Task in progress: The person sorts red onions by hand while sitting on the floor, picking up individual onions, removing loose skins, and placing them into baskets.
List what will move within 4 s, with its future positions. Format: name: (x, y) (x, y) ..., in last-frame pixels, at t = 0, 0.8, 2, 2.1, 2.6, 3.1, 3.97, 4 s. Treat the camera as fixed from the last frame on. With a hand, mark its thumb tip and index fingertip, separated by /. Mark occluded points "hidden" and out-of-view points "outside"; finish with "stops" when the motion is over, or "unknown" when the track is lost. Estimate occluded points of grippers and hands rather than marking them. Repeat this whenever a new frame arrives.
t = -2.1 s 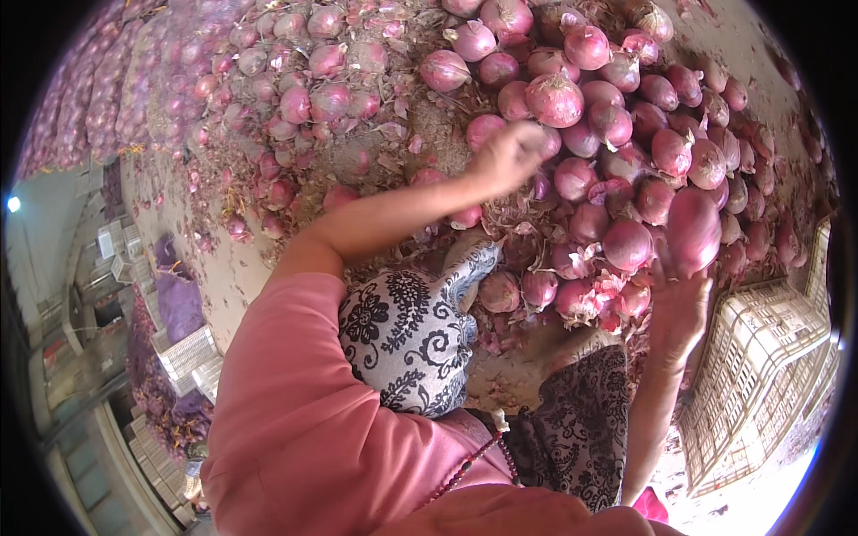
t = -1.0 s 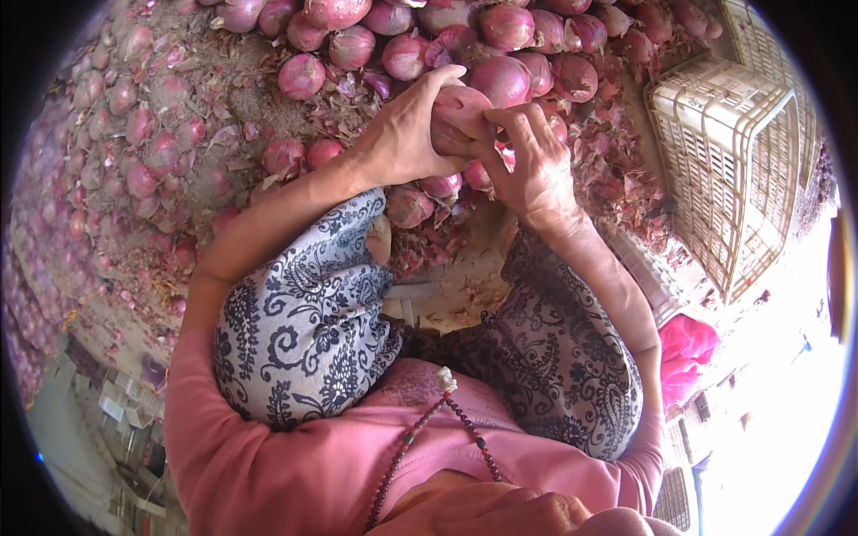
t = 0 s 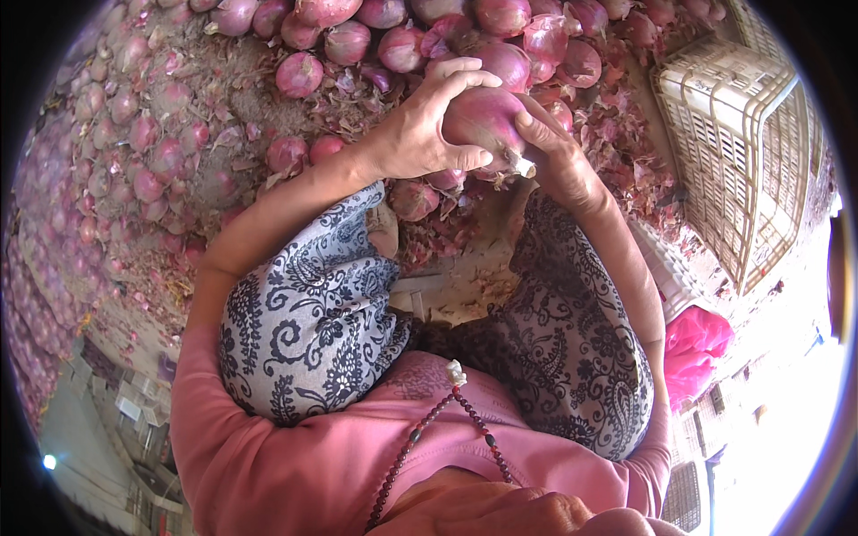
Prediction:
large red onion with stem: (484, 127) (500, 130) (496, 124) (497, 123) (492, 128) (482, 121) outside outside
left hand: (491, 165)/(496, 78) (493, 137)/(490, 119) (471, 122)/(480, 82) (479, 128)/(487, 81) (475, 127)/(475, 113) (466, 156)/(472, 109) (426, 88)/(419, 59) (413, 75)/(405, 49)
right hand: (526, 106)/(494, 95) (528, 106)/(502, 100) (531, 101)/(503, 95) (532, 100)/(506, 96) (524, 111)/(505, 102) (515, 103)/(482, 94) (593, 66)/(538, 51) (571, 71)/(530, 57)

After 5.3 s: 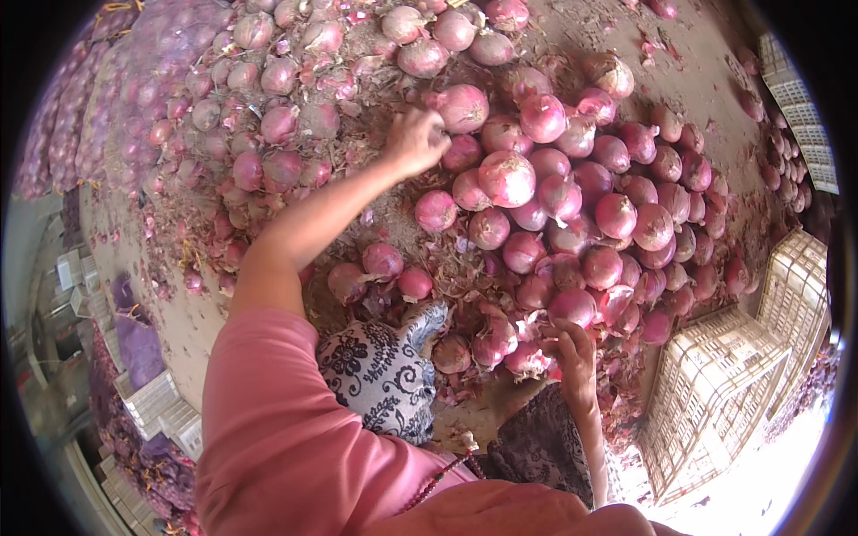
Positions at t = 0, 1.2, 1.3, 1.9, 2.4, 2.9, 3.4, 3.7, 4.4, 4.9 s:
large red onion with brownish skin: (610, 75) (613, 81) (605, 78) (599, 74) (602, 311) (567, 337) (585, 337) (589, 342) (562, 270) (562, 270)
left hand: (452, 142)/(442, 116) (616, 80)/(604, 48) (613, 78)/(601, 45) (610, 77)/(584, 42) (613, 310)/(599, 266) (574, 303)/(559, 290) (589, 301)/(578, 301) (571, 311)/(577, 292) (538, 212)/(565, 174) (533, 219)/(562, 177)
right hand: (565, 335)/(558, 321) (588, 358)/(581, 348) (589, 358)/(581, 348) (584, 361)/(581, 351) (590, 332)/(628, 302) (590, 346)/(587, 318) (612, 337)/(591, 318) (613, 338)/(593, 315) (663, 247)/(666, 239) (685, 165)/(699, 160)

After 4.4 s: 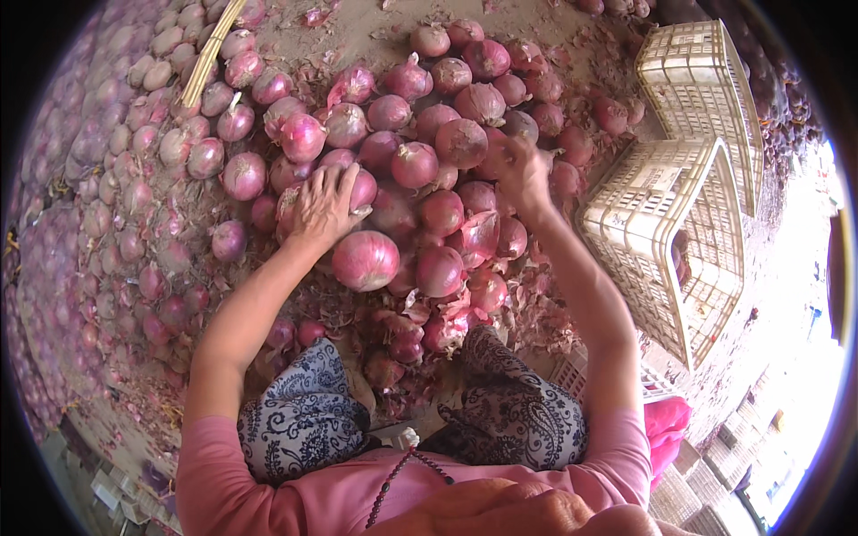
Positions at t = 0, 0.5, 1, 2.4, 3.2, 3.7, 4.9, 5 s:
dusty red onion: (527, 56) (527, 56) (516, 54) (433, 282) (494, 269) (592, 272) hidden hidden
left hand: (362, 209)/(355, 162) (361, 218)/(353, 168) (360, 218)/(354, 167) (420, 295)/(423, 276) (415, 309)/(431, 272) (420, 304)/(433, 295) (282, 429)/(279, 419) (301, 444)/(298, 435)
right hand: (495, 151)/(496, 141) (483, 59)/(496, 44) (508, 65)/(529, 38) (429, 311)/(467, 245) (527, 265)/(495, 243) (613, 272)/(590, 241) (499, 300)/(502, 265) (500, 308)/(498, 273)

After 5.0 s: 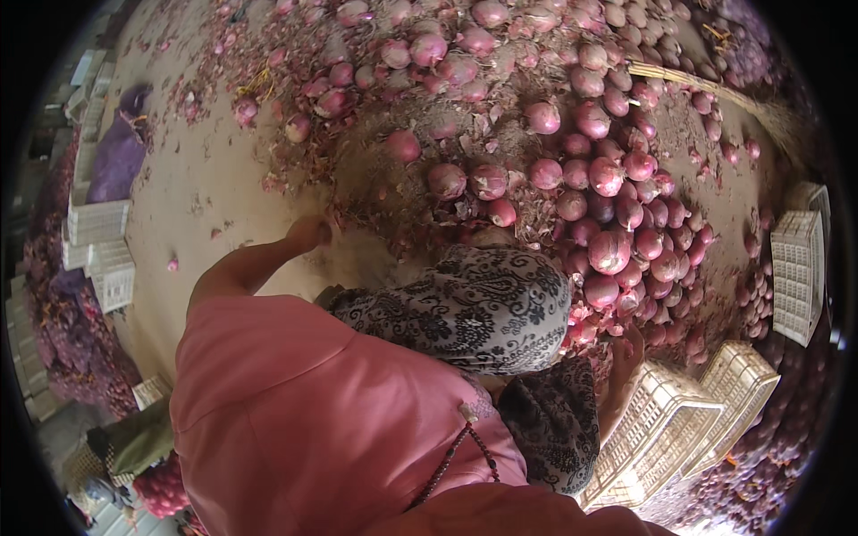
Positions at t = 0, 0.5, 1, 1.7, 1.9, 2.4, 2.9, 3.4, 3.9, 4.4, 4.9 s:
red onion: (331, 103) (331, 103) (331, 103) (331, 103) (331, 103) (358, 99) (459, 118) (696, 435) hidden hidden hidden
purple-red onion: hidden hidden hidden (490, 130) (491, 129) (491, 129) (491, 129) (491, 129) (491, 129) (505, 129) (526, 140)
left hand: (327, 237)/(333, 230) (389, 191)/(396, 188) (485, 85)/(481, 58) (472, 132)/(472, 102) (376, 94)/(369, 77) (367, 107)/(337, 97) (460, 123)/(458, 113) (662, 364)/(672, 362) (453, 137)/(455, 133) (510, 147)/(485, 118) (513, 133)/(507, 132)
right hand: (621, 341)/(632, 327) (637, 383)/(650, 351) (617, 385)/(635, 348) (634, 380)/(656, 346) (647, 392)/(666, 367) (655, 392)/(669, 370) (610, 367)/(629, 342) (600, 366)/(628, 345) (595, 388)/(612, 354) (598, 370)/(618, 337) (596, 373)/(615, 335)

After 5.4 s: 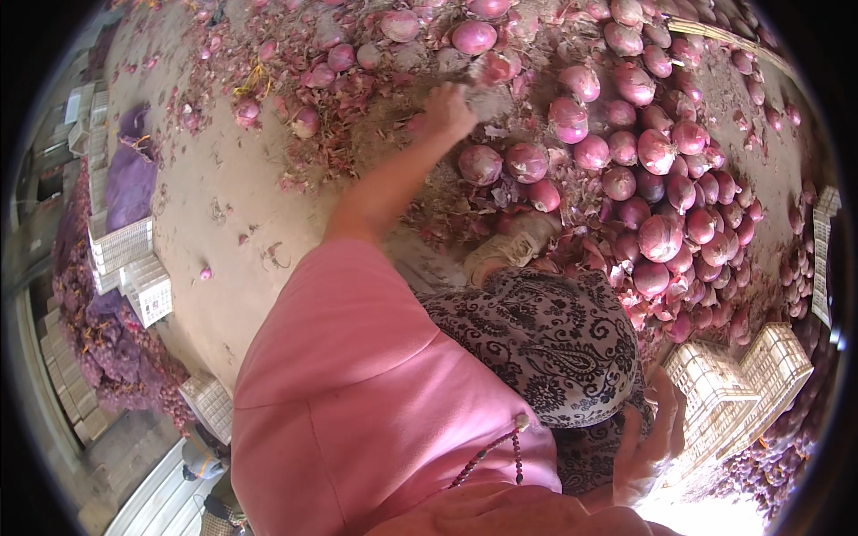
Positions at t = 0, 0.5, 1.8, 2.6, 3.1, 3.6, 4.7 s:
pink-red onion: (473, 36) (473, 36) (498, 86) (537, 124) stops
left hand: (472, 105)/(467, 92) (456, 64)/(438, 47) (498, 83)/(484, 77) (412, 53)/(395, 54) (519, 150)/(526, 134) (598, 207)/(593, 196) (421, 40)/(403, 28)
right hand: (641, 407)/(662, 371) (645, 401)/(666, 367) (654, 376)/(676, 342) (660, 392)/(685, 352) (664, 391)/(682, 358) (660, 379)/(675, 349) (670, 398)/(687, 370)

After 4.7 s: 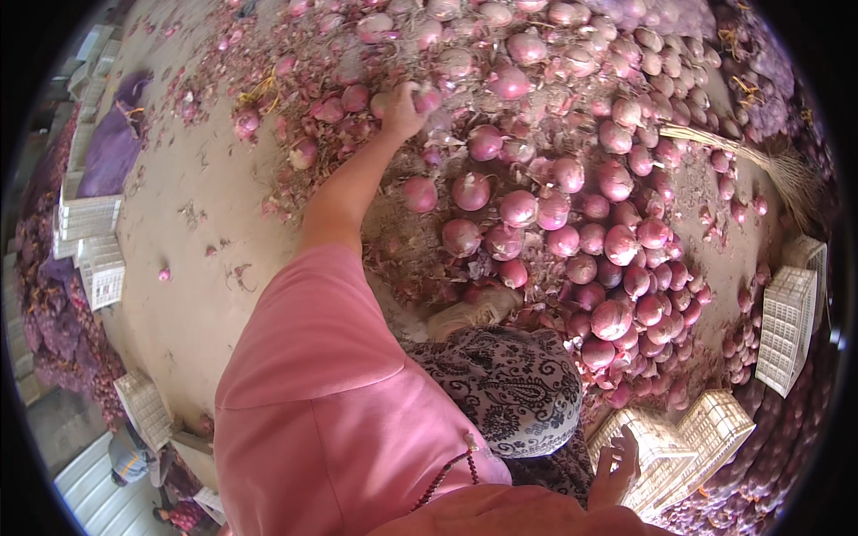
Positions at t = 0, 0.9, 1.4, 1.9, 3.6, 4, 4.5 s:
red onion with pale patch: (303, 154) (322, 158) (402, 167) (664, 384) (675, 440) (677, 434) (687, 423)
pale red onion: (424, 98) (473, 134) hidden hidden hidden hidden hidden
left hand: (433, 105)/(421, 88) (330, 163)/(301, 146) (398, 164)/(399, 150) (674, 361)/(688, 349) (723, 390)/(722, 368) (691, 421)/(699, 396) (674, 431)/(698, 387)
right hand: (610, 450)/(626, 427) (628, 432)/(640, 413) (620, 412)/(635, 390) (627, 379)/(697, 376) (672, 453)/(696, 427) (673, 436)/(697, 414) (674, 441)/(713, 418)

